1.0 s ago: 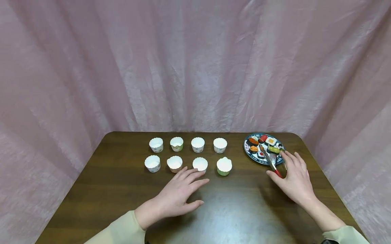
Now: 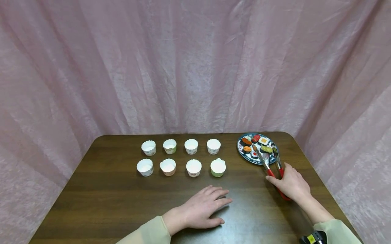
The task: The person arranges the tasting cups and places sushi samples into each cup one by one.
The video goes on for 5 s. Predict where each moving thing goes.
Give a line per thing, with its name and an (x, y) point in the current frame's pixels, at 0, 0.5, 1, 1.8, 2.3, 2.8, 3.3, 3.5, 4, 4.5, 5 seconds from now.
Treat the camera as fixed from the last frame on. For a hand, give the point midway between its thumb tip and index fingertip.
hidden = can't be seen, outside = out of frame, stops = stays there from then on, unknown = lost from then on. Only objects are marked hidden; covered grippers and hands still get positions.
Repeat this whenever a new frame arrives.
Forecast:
metal tongs with red handles: (275, 170) (275, 171) (275, 172) (277, 171) (281, 167) (286, 158) (287, 144) (287, 140) (282, 135) (279, 135) (275, 138)
right hand: (272, 172) (272, 177) (272, 178) (275, 177) (277, 170) (284, 160) (286, 147) (286, 143) (281, 139) (280, 138) (277, 140)

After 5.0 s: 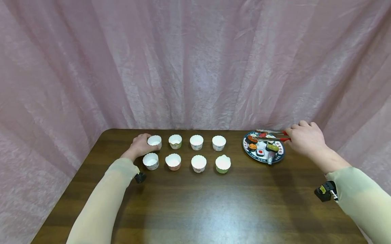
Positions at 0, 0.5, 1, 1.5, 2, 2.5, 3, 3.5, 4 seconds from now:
metal tongs with red handles: (282, 136) (276, 137) (274, 138) (272, 138) (272, 138) (273, 138) (274, 135) (268, 129) (247, 126)
red roe sushi wrapped in seaweed: (252, 140) (252, 140) (252, 140) (252, 140) (252, 139) (252, 139) (252, 136) (244, 129) (223, 127)
right hand: (283, 139) (277, 140) (275, 140) (275, 140) (275, 140) (276, 140) (276, 137) (270, 130) (250, 125)

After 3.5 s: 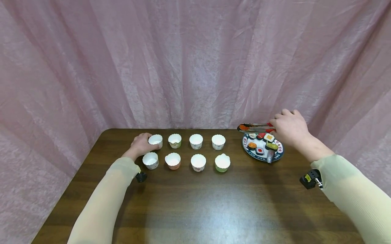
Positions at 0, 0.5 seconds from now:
metal tongs with red handles: (267, 127) (247, 125)
red roe sushi wrapped in seaweed: (243, 127) (222, 126)
right hand: (269, 128) (249, 124)

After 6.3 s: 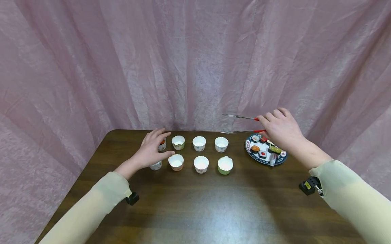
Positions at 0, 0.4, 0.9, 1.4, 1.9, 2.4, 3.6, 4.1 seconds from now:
metal tongs with red handles: (254, 125) (265, 129) (275, 135) (280, 138) (279, 138) (277, 139) stops
right hand: (257, 125) (268, 129) (281, 132) (286, 134) (284, 136) (281, 136) (279, 135) (279, 135)

